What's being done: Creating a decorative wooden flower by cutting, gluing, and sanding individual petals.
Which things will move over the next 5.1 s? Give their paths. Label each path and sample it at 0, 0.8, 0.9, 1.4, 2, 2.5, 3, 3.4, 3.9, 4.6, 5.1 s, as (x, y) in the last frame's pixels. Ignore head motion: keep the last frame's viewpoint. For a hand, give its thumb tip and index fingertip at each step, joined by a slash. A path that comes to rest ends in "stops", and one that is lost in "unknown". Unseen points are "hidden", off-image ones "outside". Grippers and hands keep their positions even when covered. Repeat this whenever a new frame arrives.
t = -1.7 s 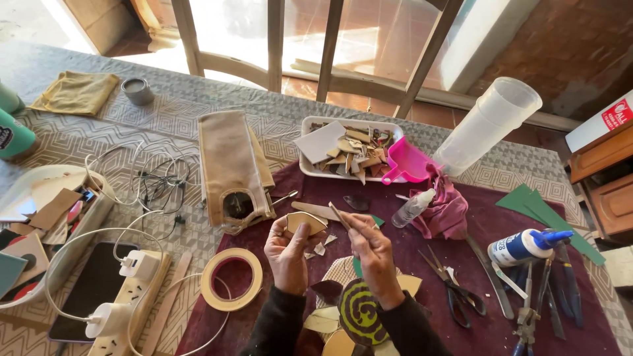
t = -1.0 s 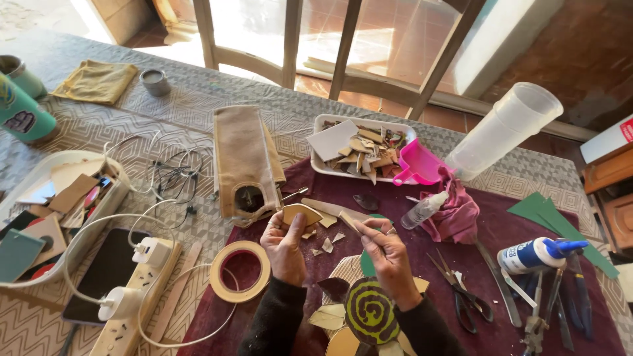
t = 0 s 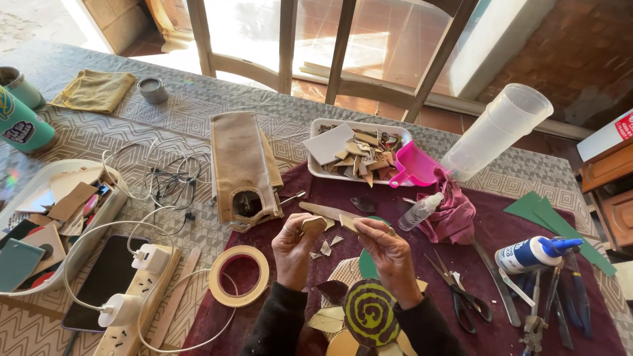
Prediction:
tan wooden petal: (313, 224) (318, 238) (316, 236) (318, 236) (322, 230) (317, 230) (320, 224) (319, 226) stops
small flat sanding stick: (352, 224) (325, 229) (322, 227) (324, 228) (346, 222) (345, 221) (336, 226) (334, 231) (335, 226) (333, 226) (328, 233)
left hand: (318, 227)/(316, 221) (328, 231)/(329, 224) (325, 233)/(327, 226) (326, 234)/(327, 227) (325, 234)/(326, 226) (323, 233)/(323, 224) (327, 235)/(324, 227) (323, 235)/(322, 229) stops
right hand: (359, 240)/(356, 223) (337, 240)/(327, 229) (337, 238)/(326, 226) (336, 238)/(328, 227) (358, 235)/(351, 223) (355, 231)/(348, 220) (342, 244)/(339, 225) (341, 247)/(338, 231) (341, 242)/(338, 224) (342, 241)/(338, 224) (338, 248)/(332, 231)

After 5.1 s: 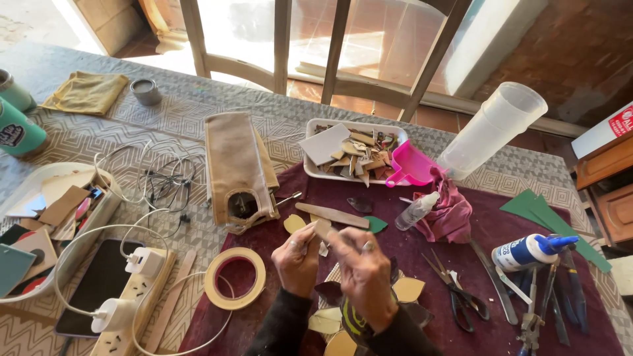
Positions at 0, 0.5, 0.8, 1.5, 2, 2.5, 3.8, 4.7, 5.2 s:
tan wooden petal: (315, 228) (319, 234) (316, 237) (322, 231) (318, 229) (311, 230) (326, 243) (344, 272) (349, 275)
small flat sanding stick: (325, 231) (345, 216) (315, 225) (350, 221) (357, 219) (348, 221) (440, 280) (465, 293) (468, 292)
left hand: (319, 230)/(316, 224) (320, 232)/(323, 225) (325, 233)/(329, 233) (323, 233)/(324, 225) (322, 230)/(322, 222) (314, 227)/(316, 221) (323, 242)/(318, 219) (348, 258)/(350, 248) (349, 267)/(352, 249)
right hand: (335, 246)/(329, 229) (356, 233)/(350, 216) (327, 238)/(318, 222) (361, 231)/(354, 219) (367, 230)/(360, 219) (358, 234)/(352, 220) (442, 290)/(442, 273) (465, 301)/(469, 285) (467, 301)/(471, 285)

